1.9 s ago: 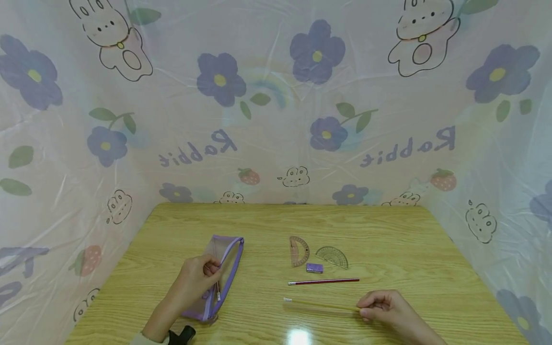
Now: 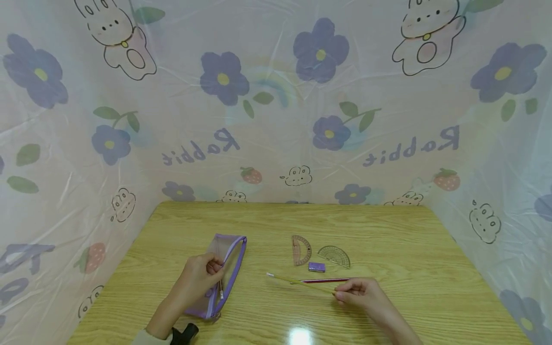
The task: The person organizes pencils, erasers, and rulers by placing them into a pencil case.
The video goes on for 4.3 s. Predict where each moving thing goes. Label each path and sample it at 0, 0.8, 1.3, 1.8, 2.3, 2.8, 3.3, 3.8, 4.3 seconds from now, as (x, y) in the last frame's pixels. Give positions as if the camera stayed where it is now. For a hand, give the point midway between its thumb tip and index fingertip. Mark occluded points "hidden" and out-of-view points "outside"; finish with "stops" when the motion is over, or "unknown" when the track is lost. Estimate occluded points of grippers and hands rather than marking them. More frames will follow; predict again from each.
yellow pencil: (301, 284) (289, 272) (277, 268) (270, 264) (263, 260) (258, 258) (251, 258) (248, 260) (244, 263)
right hand: (340, 297) (323, 285) (310, 280) (301, 276) (291, 272) (282, 270) (272, 271) (269, 274) (263, 281)

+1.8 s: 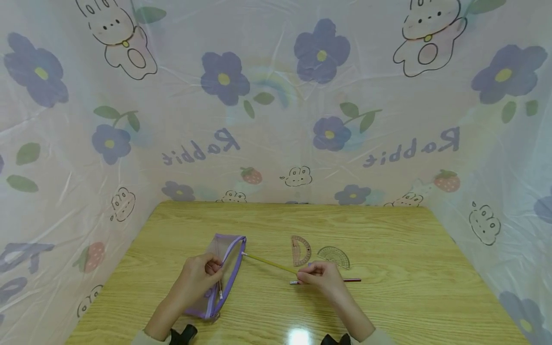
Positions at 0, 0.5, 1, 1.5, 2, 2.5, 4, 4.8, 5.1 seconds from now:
yellow pencil: (270, 265) (263, 260) (257, 259) (250, 259) (248, 261) (244, 264) (235, 266) stops
right hand: (300, 277) (291, 273) (282, 271) (272, 271) (269, 274) (263, 281) (249, 285) (245, 278) (243, 277)

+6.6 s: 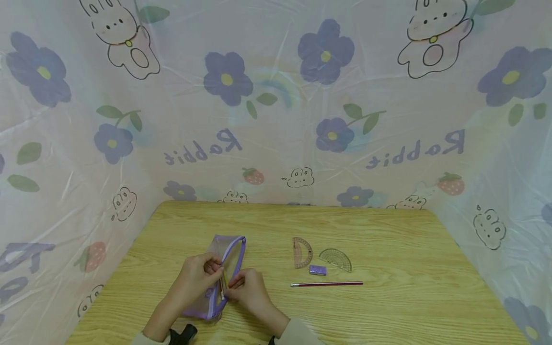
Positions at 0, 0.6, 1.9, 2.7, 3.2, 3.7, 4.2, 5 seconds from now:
right hand: (228, 294) (225, 296) (223, 296) (233, 289) (242, 285) (252, 285) (268, 280) (286, 279)

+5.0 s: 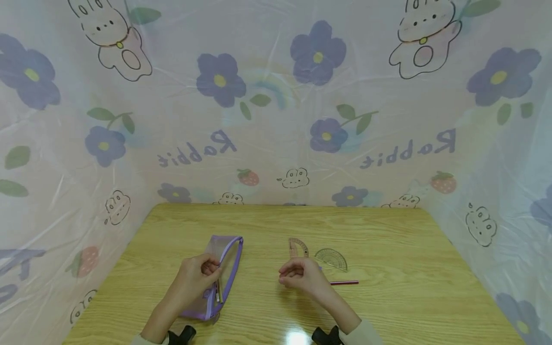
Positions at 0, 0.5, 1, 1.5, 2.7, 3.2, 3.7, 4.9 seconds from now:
right hand: (282, 280) (295, 276) (309, 273) (320, 272) (353, 273) (358, 276) (358, 279) (354, 284)

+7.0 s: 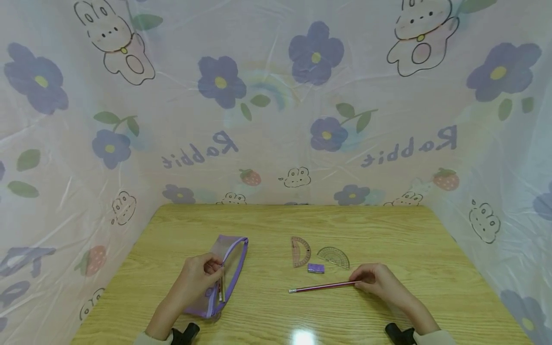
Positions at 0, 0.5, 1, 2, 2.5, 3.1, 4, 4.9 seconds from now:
red pencil: (324, 287) (323, 288) (322, 289) (315, 282) (307, 274) (299, 270) (284, 266) (271, 260)
right hand: (355, 285) (356, 290) (355, 291) (350, 292) (341, 287) (331, 282) (316, 278) (299, 271)

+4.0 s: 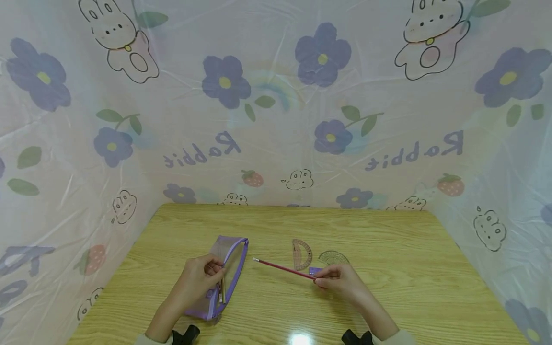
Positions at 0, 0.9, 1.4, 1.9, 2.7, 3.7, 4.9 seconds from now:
red pencil: (285, 269) (272, 263) (268, 262) (262, 260) (258, 257) (248, 261) (234, 270)
right hand: (318, 282) (301, 275) (296, 274) (289, 272) (278, 270) (267, 275) (246, 293)

